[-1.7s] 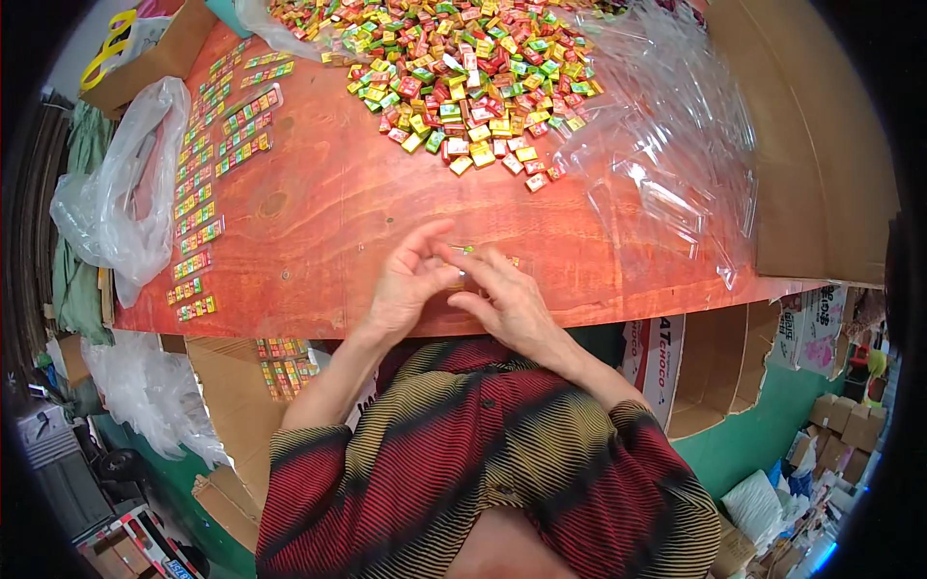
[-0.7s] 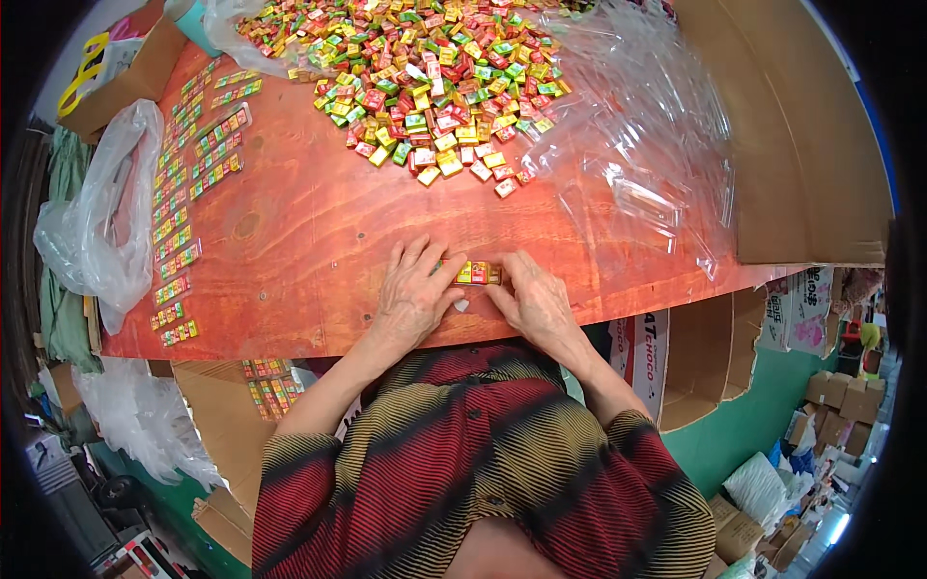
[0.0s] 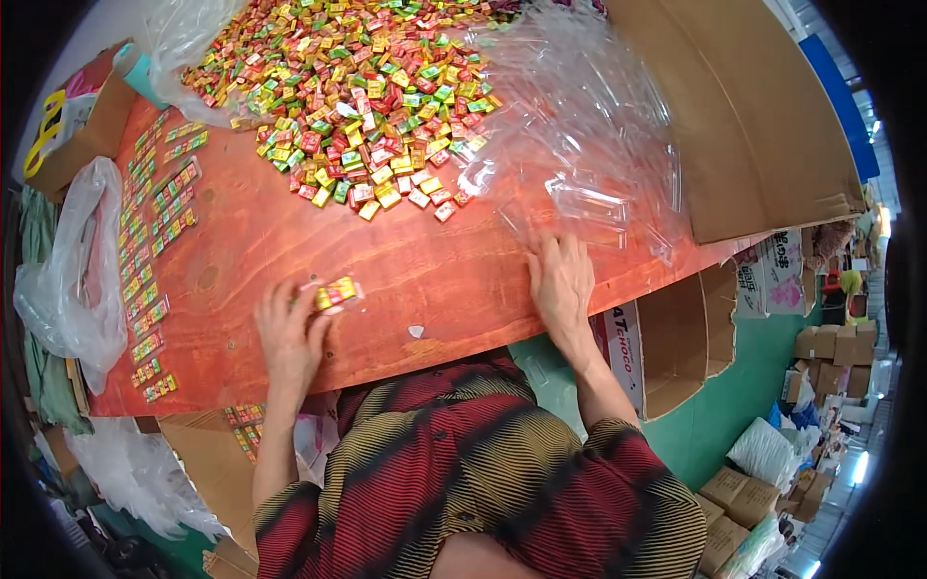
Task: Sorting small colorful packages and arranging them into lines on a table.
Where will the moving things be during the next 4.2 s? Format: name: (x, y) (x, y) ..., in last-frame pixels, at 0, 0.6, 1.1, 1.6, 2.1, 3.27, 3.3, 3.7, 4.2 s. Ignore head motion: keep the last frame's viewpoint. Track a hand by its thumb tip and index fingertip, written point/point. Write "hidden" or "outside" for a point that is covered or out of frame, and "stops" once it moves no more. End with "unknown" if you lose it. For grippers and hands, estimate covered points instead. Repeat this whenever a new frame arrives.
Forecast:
clear plastic tray of colorful candies: (322, 300) (261, 277) (253, 282) stops
clear plastic tray: (533, 236) (398, 295) (408, 306) stops
row of colorful wrapped candies: hidden hidden hidden (380, 228) (381, 228) (399, 230) (398, 231) (406, 234) (407, 244)
left hand: (327, 319)/(315, 287) (271, 295)/(266, 267) (369, 249)/(364, 210) (370, 248)/(373, 207) (372, 247)/(379, 217) (402, 248)/(398, 213) (403, 246)/(400, 212) (407, 245)/(411, 216) (401, 259)/(403, 236)
right hand: (529, 261)/(534, 247) (425, 286)/(417, 270) (392, 234)/(379, 215) (412, 238)/(401, 211) (411, 248)/(402, 224) (417, 247)/(414, 220) (419, 248)/(418, 220) (435, 248)/(430, 222) (456, 235)/(445, 218)

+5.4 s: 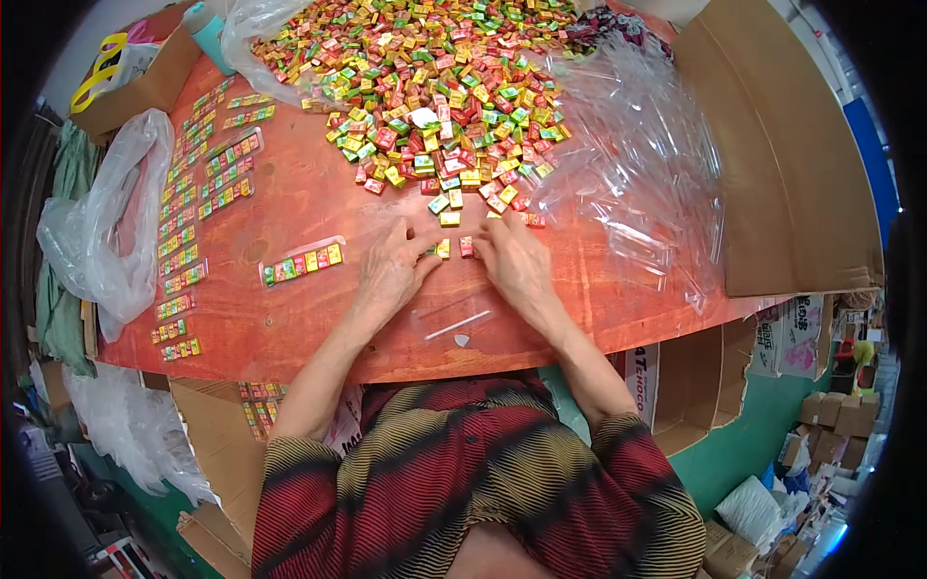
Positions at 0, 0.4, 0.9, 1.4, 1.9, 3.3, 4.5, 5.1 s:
clear plastic tray of colorful candies: (303, 263) (303, 263) (303, 263) (303, 263) (303, 263) (299, 263) (256, 249) (256, 249)
clear plastic tray: (453, 314) (453, 314) (453, 314) (453, 314) (452, 317) (334, 302) (276, 278) (276, 278)
clear plastic tray: hidden hidden hidden hidden hidden hidden (470, 296) (442, 300)
row of colorful wrapped candies: (449, 248) (458, 246) (464, 247) (465, 252) (459, 313) (335, 304) (274, 278) (274, 278)
left hand: (439, 262)/(443, 237) (447, 260)/(457, 235) (449, 261)/(456, 234) (453, 266)/(468, 236) (452, 327)/(451, 299) (355, 309)/(325, 265) (448, 321)/(450, 302) (431, 323)/(433, 309)
right hand: (479, 249)/(489, 232) (483, 266)/(480, 234) (489, 266)/(497, 234) (487, 267)/(486, 236) (487, 312)/(479, 292) (410, 350)/(393, 307) (545, 251)/(540, 238) (521, 290)/(513, 275)

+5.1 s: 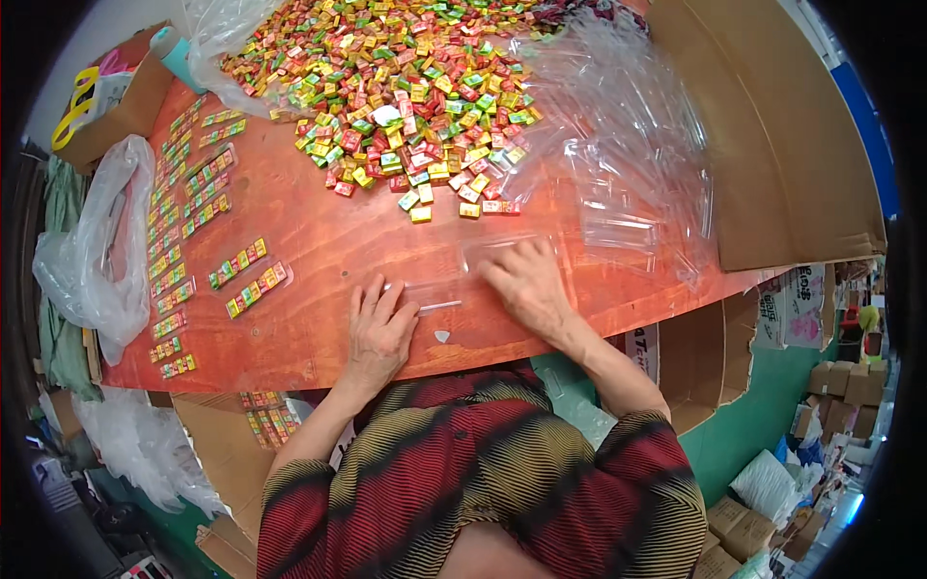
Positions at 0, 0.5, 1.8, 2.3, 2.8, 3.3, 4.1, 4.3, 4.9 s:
clear plastic tray: (510, 252) (506, 281) hidden hidden hidden hidden (500, 285) (500, 285) hidden
row of red and yellow wrapped candies: hidden hidden (392, 230) (375, 244) (383, 243) (417, 234) (435, 229) (442, 228) (436, 232)
left hand: (414, 321)/(414, 306) (410, 322)/(407, 304) (394, 247)/(394, 223) (384, 251)/(378, 236) (387, 253)/(389, 222) (436, 249)/(428, 215) (439, 242)/(437, 215) (449, 243)/(446, 220) (438, 246)/(435, 225)
right hand: (502, 280)/(493, 266) (499, 304)/(494, 287) (427, 228)/(418, 214) (411, 218)/(408, 210) (438, 230)/(431, 220) (460, 224)/(444, 208) (504, 212)/(509, 204) (473, 227)/(482, 220) (468, 222)/(477, 215)

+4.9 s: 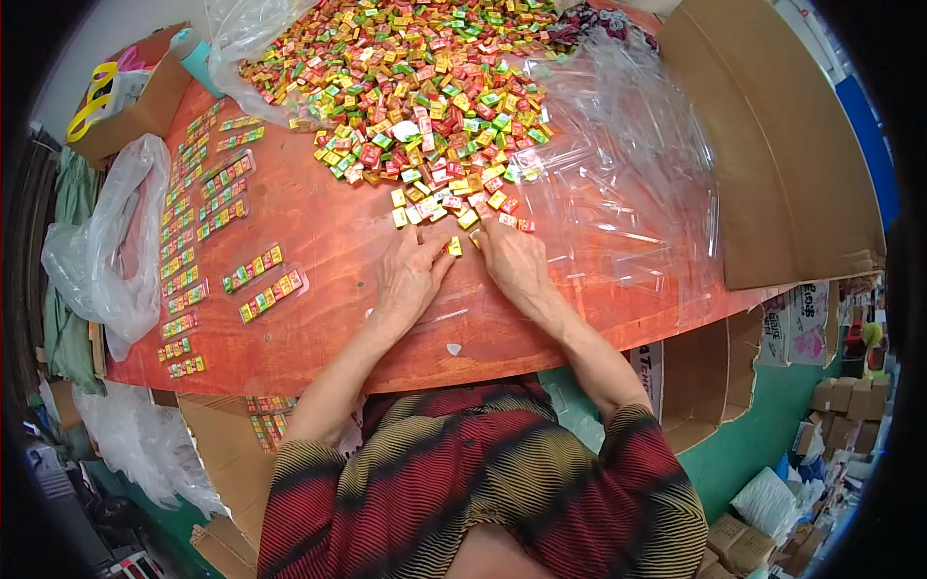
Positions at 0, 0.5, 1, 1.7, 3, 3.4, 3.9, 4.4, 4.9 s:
clear plastic tray: (430, 308) (430, 308) (430, 308) (430, 308) (430, 308) (430, 308) (430, 308) (406, 315) (412, 316)
row of red and yellow wrapped candies: (449, 248) (445, 251) (448, 248) (454, 248) (452, 252) (454, 253) (435, 285) (417, 312) (417, 315)
left hand: (451, 261)/(448, 241) (447, 261)/(445, 242) (446, 260)/(444, 241) (445, 261)/(443, 242) (444, 266)/(443, 243) (447, 268)/(443, 246) (429, 302)/(426, 277) (415, 336)/(409, 309) (410, 336)/(409, 308)
right hand: (481, 238)/(490, 231) (486, 215)/(498, 212) (471, 237)/(479, 225) (475, 260)/(472, 235) (497, 252)/(493, 241) (480, 263)/(475, 239) (465, 295)/(459, 275) (474, 321)/(455, 296) (465, 332)/(448, 310)

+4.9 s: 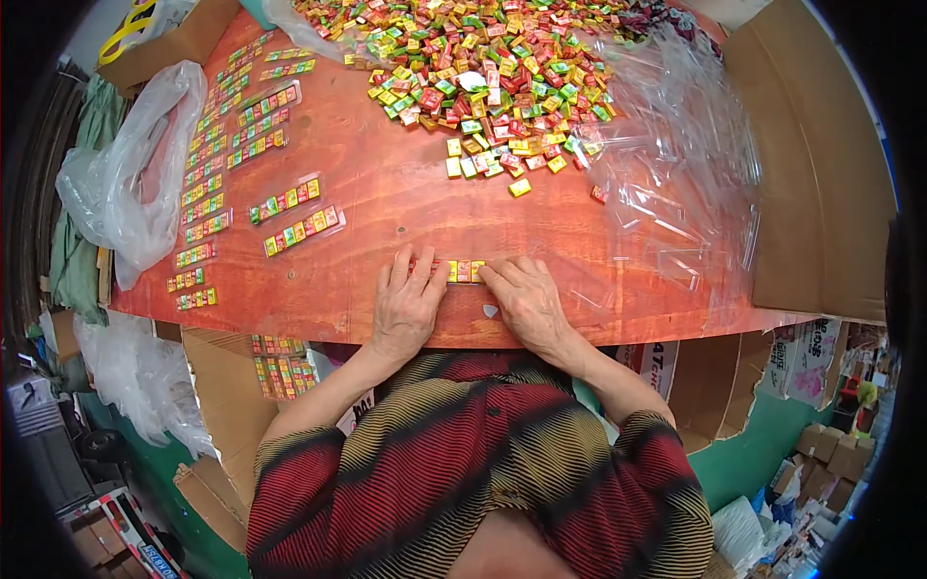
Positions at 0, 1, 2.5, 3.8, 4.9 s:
clear plastic tray: (452, 271) (307, 250) (255, 219) stops
clear plastic tray: hidden (472, 266) (503, 256) stops
row of red and yellow wrapped candies: (456, 271) (305, 251) (255, 219) stops
row of colorful wrapped candies: hidden hidden (469, 188) (479, 200) (489, 205)
left hand: (442, 292)/(446, 263) (347, 247)/(315, 206) (465, 207)/(465, 180) (491, 216)/(492, 184) (492, 222)/(496, 194)
right hand: (500, 296)/(487, 271) (490, 296)/(485, 277) (501, 191)/(494, 174) (538, 211)/(549, 202) (534, 189)/(540, 178)

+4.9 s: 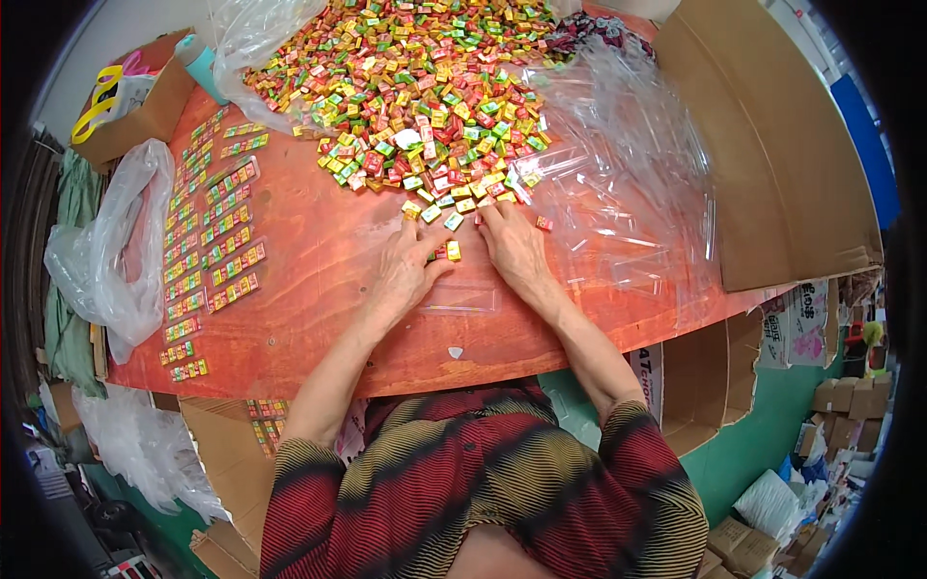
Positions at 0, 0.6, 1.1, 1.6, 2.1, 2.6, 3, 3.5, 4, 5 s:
clear plastic tray: (455, 300) (455, 300) (455, 300) (455, 300) (455, 300) (455, 300) (441, 296) (435, 300) (419, 293) (263, 316)
row of colorful wrapped candies: (445, 250) (454, 248) (461, 246) (463, 247) (466, 246) (460, 244) (450, 295) (438, 300) (420, 294) (263, 316)
right hand: (487, 227)/(490, 216) (503, 232)/(494, 215) (507, 242)/(506, 225) (540, 233)/(547, 222) (514, 242)/(518, 217) (476, 260)/(471, 235) (485, 313)/(479, 288) (467, 364)/(481, 303) (462, 366)/(466, 303) (551, 266)/(550, 252)

